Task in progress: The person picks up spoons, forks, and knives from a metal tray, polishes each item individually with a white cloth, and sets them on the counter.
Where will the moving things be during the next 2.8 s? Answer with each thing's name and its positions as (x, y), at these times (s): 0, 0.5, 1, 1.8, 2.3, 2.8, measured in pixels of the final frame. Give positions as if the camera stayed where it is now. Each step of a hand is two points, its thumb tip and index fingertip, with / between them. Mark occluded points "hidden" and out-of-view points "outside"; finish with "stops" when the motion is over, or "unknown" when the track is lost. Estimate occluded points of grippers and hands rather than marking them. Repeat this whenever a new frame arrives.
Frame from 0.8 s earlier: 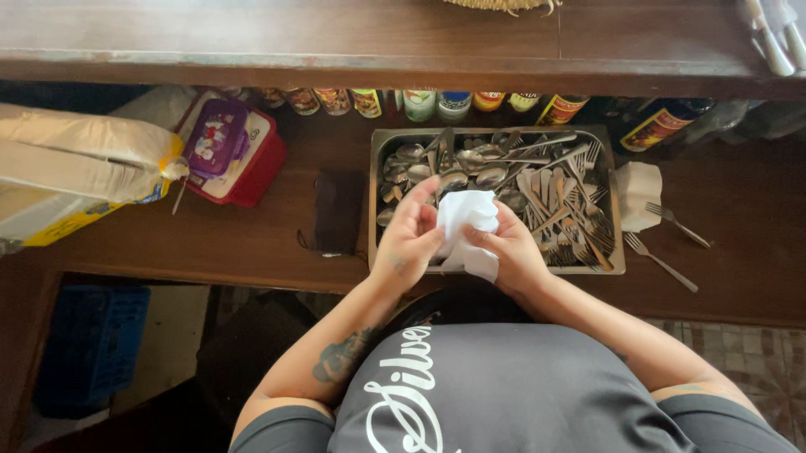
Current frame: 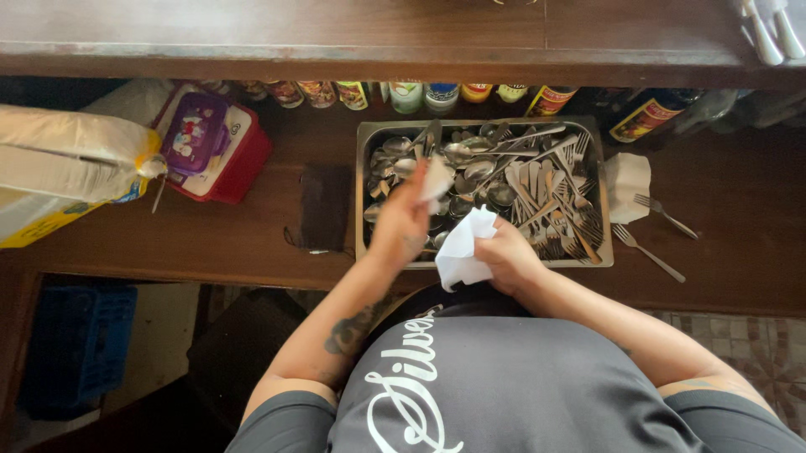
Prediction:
crumpled white cloth: (463, 249) (469, 242) (501, 215) (482, 224) (484, 234) (481, 235)
white paper napkin: (436, 181) (445, 188) (453, 189) (471, 191) (480, 191) (478, 199)
left hand: (417, 195)/(420, 158) (439, 207)/(442, 174) (427, 197)/(439, 177) (445, 205)/(467, 194) (451, 205)/(473, 188) (460, 216)/(469, 183)
right hand: (472, 245)/(460, 226) (475, 240)/(455, 218) (501, 207)/(496, 203) (479, 213)/(474, 205) stops

